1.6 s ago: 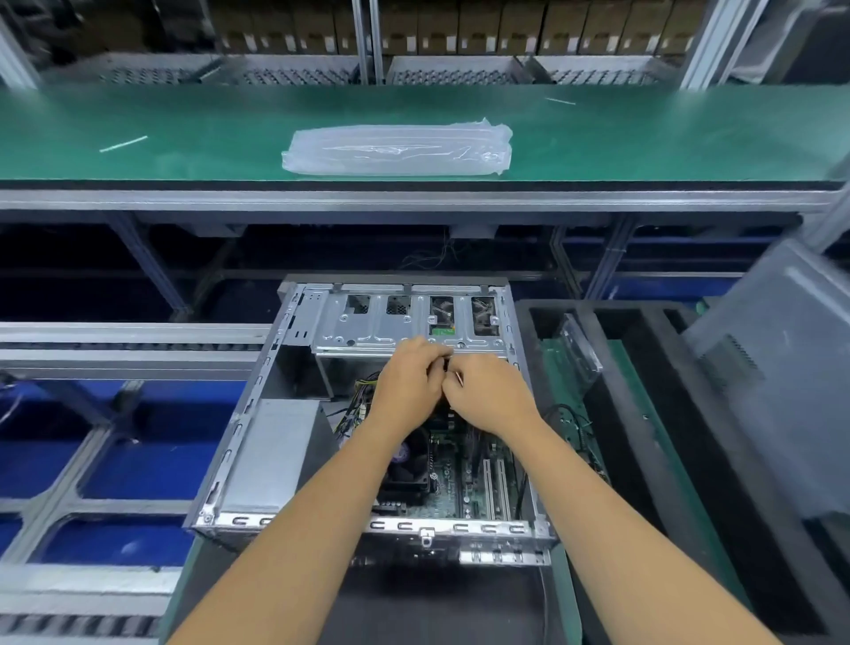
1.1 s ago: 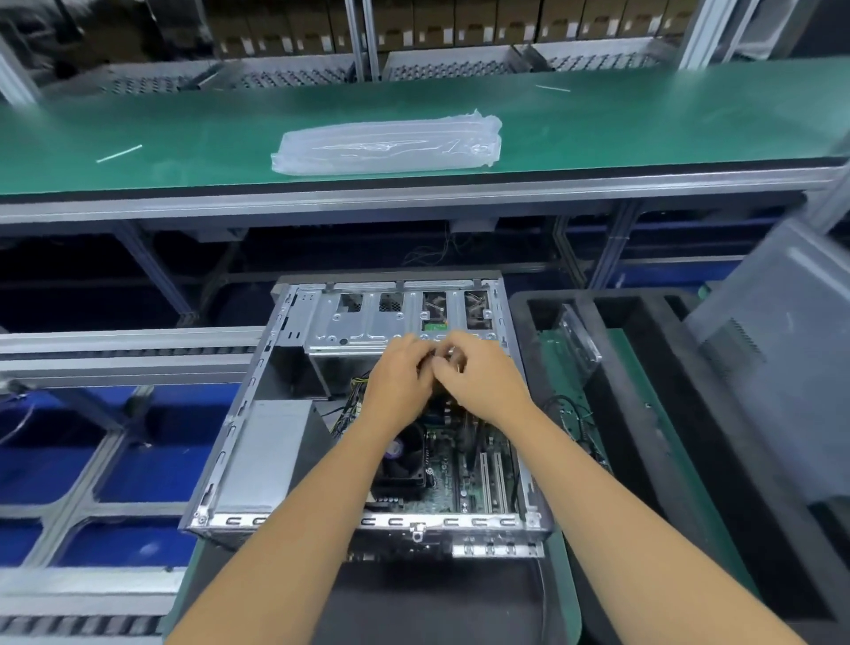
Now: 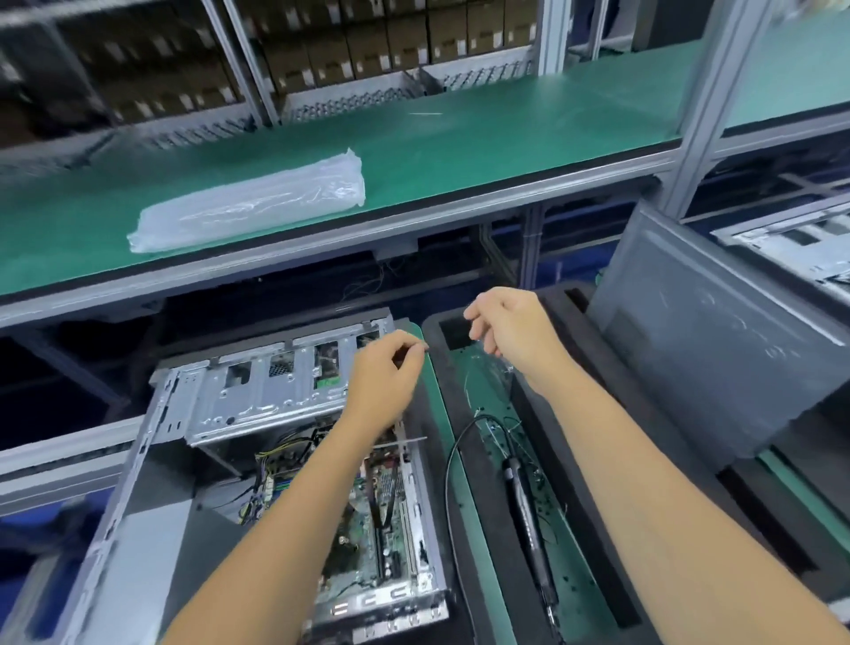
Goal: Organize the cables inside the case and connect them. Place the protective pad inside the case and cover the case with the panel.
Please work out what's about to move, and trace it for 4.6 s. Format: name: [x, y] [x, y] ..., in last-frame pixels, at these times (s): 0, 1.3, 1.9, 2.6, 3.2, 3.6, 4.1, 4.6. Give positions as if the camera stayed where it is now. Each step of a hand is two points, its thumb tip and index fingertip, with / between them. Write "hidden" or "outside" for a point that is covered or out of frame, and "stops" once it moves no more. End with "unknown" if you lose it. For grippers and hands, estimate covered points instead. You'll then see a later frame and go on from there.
clear plastic air-cushion pad: [250, 206] [250, 206] [243, 198] [253, 198] [255, 202] [244, 225] [294, 394] [281, 457]
left hand: [419, 343]/[430, 352] [218, 272]/[224, 261] [202, 231]/[194, 207] [238, 217]/[225, 192] [215, 218]/[223, 211] [192, 241]/[197, 238] [188, 370]/[219, 359] [217, 471]/[247, 473]
right hand: [485, 297]/[469, 318] [279, 281]/[274, 288] [268, 236]/[261, 217] [265, 219]/[262, 178] [282, 206]/[276, 205] [225, 245]/[249, 220] [226, 419]/[234, 391] [249, 462]/[288, 423]

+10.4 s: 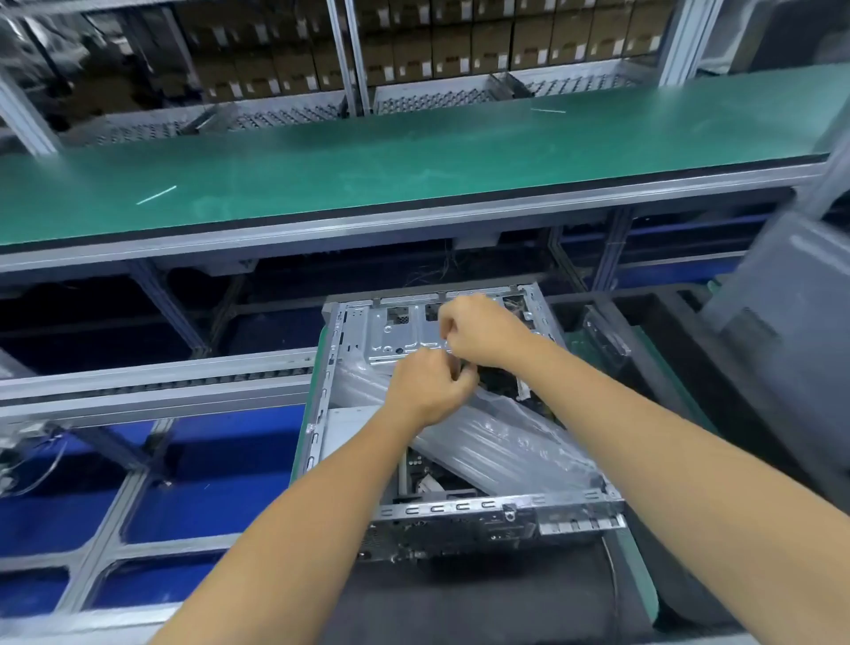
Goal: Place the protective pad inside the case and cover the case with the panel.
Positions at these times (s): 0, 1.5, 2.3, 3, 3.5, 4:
clear plastic air-cushion pad: [467, 432] [456, 439] [452, 439] [470, 441] [468, 436] [468, 432]
left hand: [467, 359]/[437, 385] [411, 365]/[402, 367] [435, 392]/[416, 391] [556, 435]/[529, 429] [532, 410]/[521, 410] [572, 335]/[573, 336]
right hand: [461, 331]/[446, 338] [460, 405]/[450, 407] [471, 404]/[448, 391] [529, 359]/[523, 372] [512, 348]/[513, 361] [590, 325]/[587, 330]

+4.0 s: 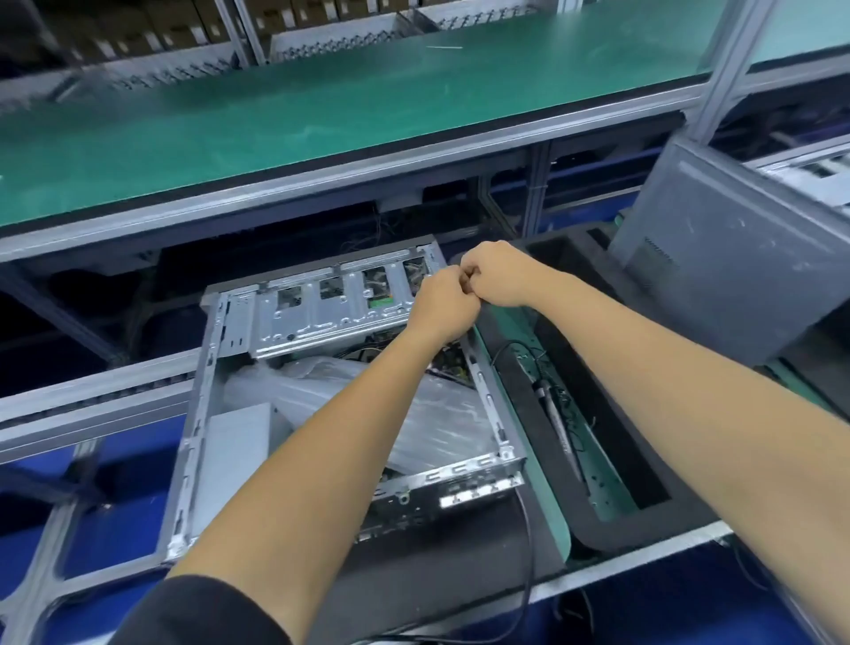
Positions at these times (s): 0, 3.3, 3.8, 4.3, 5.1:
gray vented case side panel: [730, 250] [341, 365] [348, 370] [359, 345] [325, 416]
right hand: [484, 280]/[484, 286] [380, 253]/[401, 238] [385, 249]/[416, 257] [446, 235]/[463, 262] [470, 308]/[490, 330]

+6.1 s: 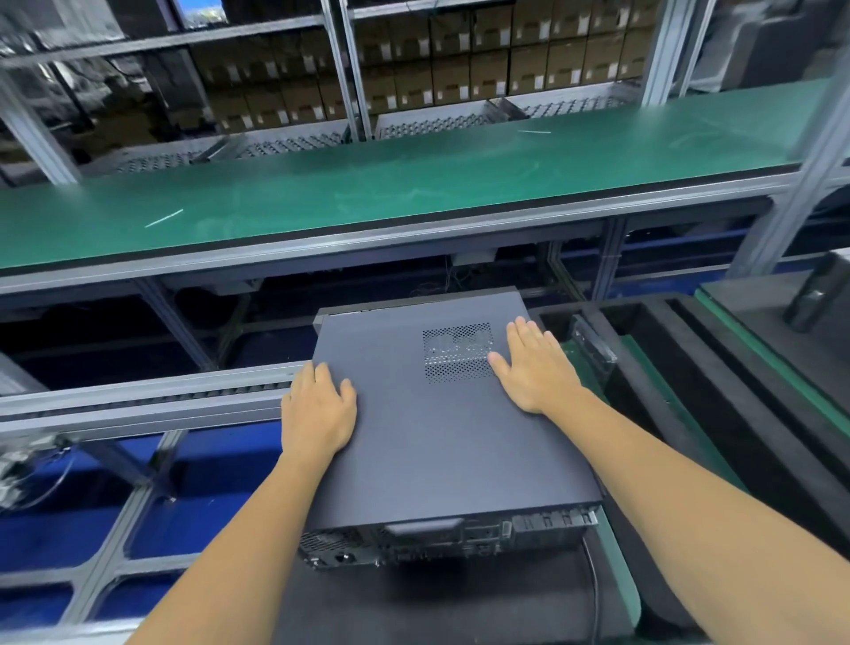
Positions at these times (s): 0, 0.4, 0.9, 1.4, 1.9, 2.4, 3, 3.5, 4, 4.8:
left hand: [343, 378]/[332, 388] [343, 388]/[327, 374] [342, 399]/[333, 398] [297, 447]/[268, 460] [299, 440]/[287, 450] [298, 417]/[300, 442] [298, 422]/[295, 443] [301, 420]/[294, 432] [300, 422]/[302, 435] [334, 412]/[314, 408]
right hand: [493, 350]/[514, 318] [492, 362]/[513, 327] [404, 420]/[418, 370] [535, 386]/[556, 374] [550, 357]/[554, 362] [552, 367]/[557, 365] [541, 366]/[546, 368] [537, 369]/[550, 378] [524, 376]/[538, 369] [499, 384]/[527, 362]

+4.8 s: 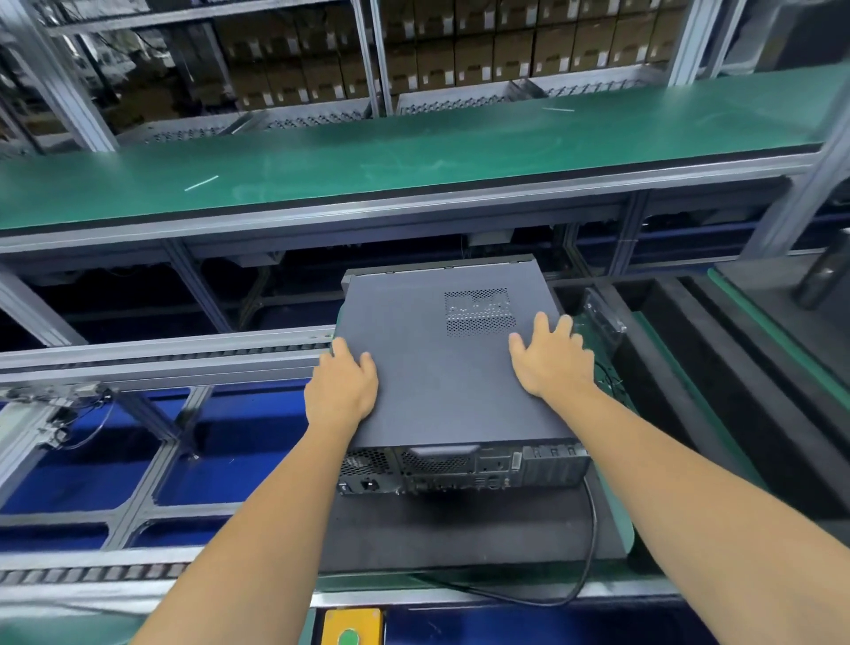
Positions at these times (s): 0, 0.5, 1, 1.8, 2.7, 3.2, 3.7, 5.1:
gray vented case side panel: [452, 352] [447, 355] [444, 351] [453, 360] [454, 360] [451, 361] [452, 355] [465, 364]
left hand: [365, 351]/[346, 349] [356, 363]/[330, 372] [352, 354]/[328, 369] [362, 430]/[325, 396] [352, 424]/[324, 414] [355, 422]/[324, 415] [294, 407]/[324, 435] [409, 298]/[397, 299]
right hand: [515, 334]/[542, 317] [521, 343]/[549, 319] [522, 334]/[546, 319] [513, 452]/[544, 365] [524, 436]/[558, 366] [534, 435]/[556, 375] [537, 452]/[544, 354] [505, 280]/[518, 270]

